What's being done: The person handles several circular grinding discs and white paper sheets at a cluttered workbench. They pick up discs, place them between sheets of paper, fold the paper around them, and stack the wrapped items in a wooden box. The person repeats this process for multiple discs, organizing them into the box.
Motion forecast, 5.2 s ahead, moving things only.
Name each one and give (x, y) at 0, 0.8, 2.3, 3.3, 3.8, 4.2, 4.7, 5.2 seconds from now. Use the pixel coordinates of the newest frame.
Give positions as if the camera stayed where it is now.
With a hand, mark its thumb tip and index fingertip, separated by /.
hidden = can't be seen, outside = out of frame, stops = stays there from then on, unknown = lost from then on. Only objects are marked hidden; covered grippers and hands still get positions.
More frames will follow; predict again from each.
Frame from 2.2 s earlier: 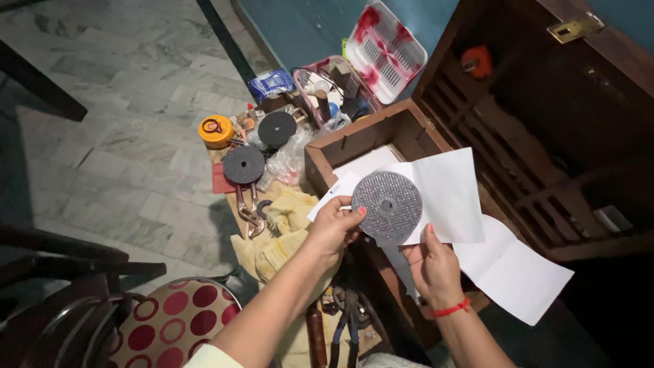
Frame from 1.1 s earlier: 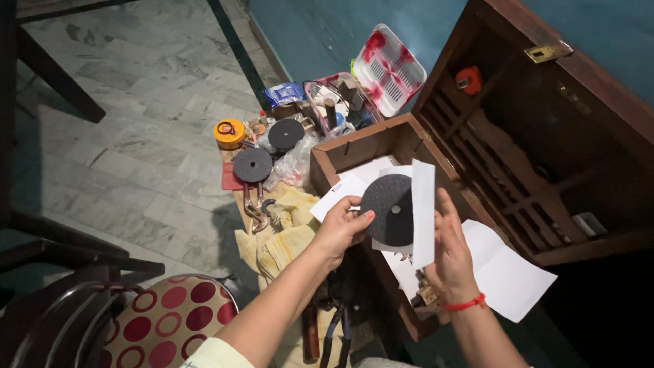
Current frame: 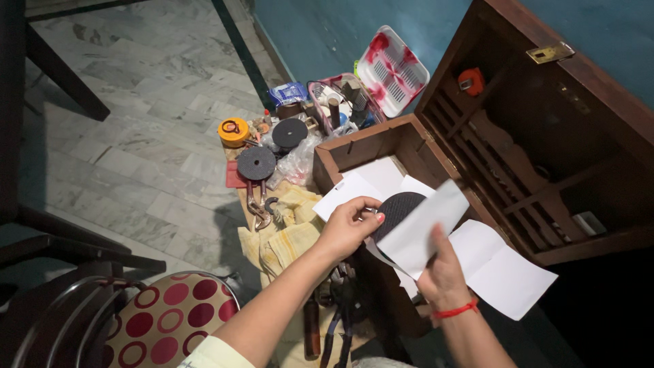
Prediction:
black mesh grinding disc: (396, 211) (393, 208) (390, 208) (356, 239) (337, 192) stops
white paper sheet: (423, 228) (414, 229) (417, 226) (372, 266) (356, 211) stops
left hand: (382, 217)/(382, 209) (387, 212)/(385, 205) (407, 236)/(393, 188) (352, 260)/(349, 231) (333, 208)/(318, 188) stops
right hand: (439, 222)/(417, 216) (435, 216)/(414, 210) (425, 216)/(420, 205) (384, 246)/(385, 236) (364, 187)/(361, 184) stops

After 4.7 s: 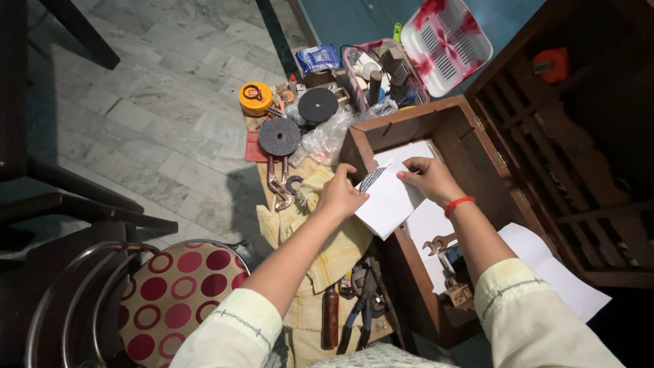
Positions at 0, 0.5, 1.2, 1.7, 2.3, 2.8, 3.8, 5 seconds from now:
creased stack of white paper: (553, 271) (553, 271) (553, 271) (553, 271) (553, 271) (553, 271) (527, 270) (497, 274)
left hand: (366, 198)/(353, 171) (363, 199)/(352, 170) (369, 201)/(361, 180) (366, 198)/(361, 181) (366, 196)/(361, 179) (363, 194)/(358, 180) (418, 214)/(417, 192) (473, 251)/(462, 228)
right hand: (398, 175)/(400, 170) (397, 178)/(400, 173) (402, 215)/(421, 208) (400, 213)/(415, 207) (366, 209)/(383, 178) (356, 215)/(383, 175) (546, 279)/(567, 264) (532, 288)/(559, 252)

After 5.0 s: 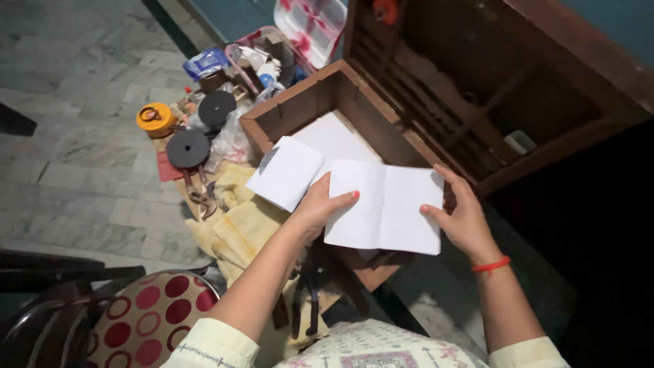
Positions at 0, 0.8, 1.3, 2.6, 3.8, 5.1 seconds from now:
creased stack of white paper: (384, 206) (346, 234) (350, 246) (352, 245) (358, 260) (359, 249)
left hand: (358, 194)/(353, 178) (329, 233)/(299, 194) (328, 254)/(313, 208) (335, 254)/(324, 214) (341, 256)/(327, 227) (360, 278)/(336, 222)
right hand: (422, 209)/(435, 168) (365, 254)/(356, 199) (370, 258)/(352, 198) (370, 236)/(371, 196) (392, 250)/(396, 241) (396, 245)/(393, 247)

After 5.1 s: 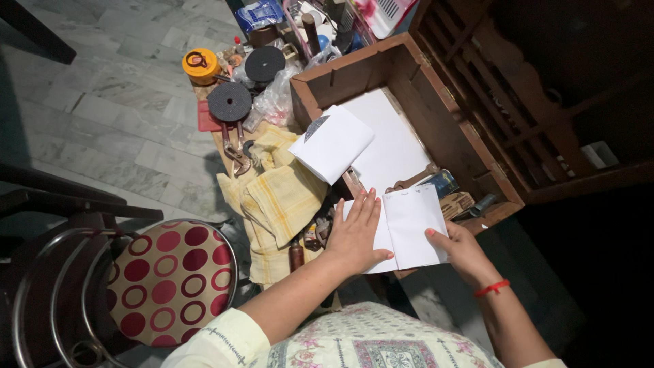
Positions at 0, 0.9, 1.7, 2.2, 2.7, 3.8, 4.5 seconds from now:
creased stack of white paper: (394, 229) (391, 255) (404, 230) stops
white paper sheet: (415, 225) (422, 208) (335, 142) (318, 151) (318, 136) (321, 144) (336, 151)
left hand: (391, 257)/(375, 198) (387, 250)/(376, 198) (326, 170)/(308, 144) (319, 161)/(328, 147) (319, 153)/(324, 134) (325, 165)/(329, 140) (313, 158)/(319, 153)
right hand: (429, 231)/(424, 233) (436, 216)/(429, 216) (351, 166)/(359, 163) (319, 187)/(334, 171) (317, 177)/(322, 145) (333, 177)/(332, 145) (359, 153)/(361, 151)

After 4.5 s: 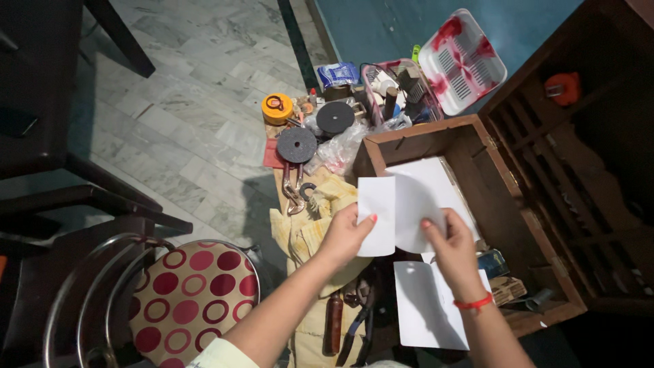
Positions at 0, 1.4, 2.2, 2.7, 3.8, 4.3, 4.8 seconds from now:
white paper sheet: (399, 215) (471, 224) (478, 215) (442, 197) hidden hidden (433, 167)
black mesh grinding disc: (296, 144) (298, 146) (297, 142) (324, 155) (389, 201) (406, 206) (415, 204)
left hand: (375, 216)/(380, 212) (282, 151)/(283, 154) (286, 145)/(287, 143) (302, 159)/(306, 154) (367, 194)/(370, 188) (389, 232)/(389, 191) (391, 242)/(394, 188)
right hand: (422, 222)/(423, 220) (472, 238)/(479, 237) (466, 219)/(472, 214) (452, 199)/(456, 197) unknown

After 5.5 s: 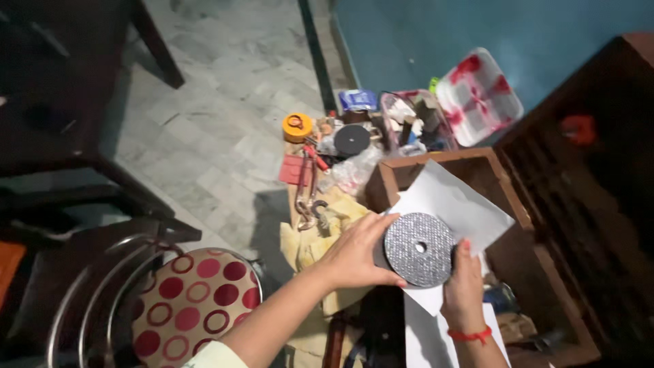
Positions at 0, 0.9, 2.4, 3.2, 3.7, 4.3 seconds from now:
white paper sheet: (455, 213) (498, 231) (470, 255) (446, 252) (440, 255) (434, 257)
black mesh grinding disc: (420, 248) (467, 246) (429, 261) (426, 265) (424, 267) (419, 268)
left hand: (400, 288)/(395, 215) (408, 239)/(394, 205) (378, 233)/(434, 242) (375, 236)/(433, 240) (379, 239)/(433, 245) (381, 242)/(431, 250)
right hand: (469, 243)/(444, 239) (503, 250)/(484, 237) (503, 284)/(530, 273) (448, 282)/(481, 250) (444, 284)/(474, 254) (443, 285)/(466, 256)

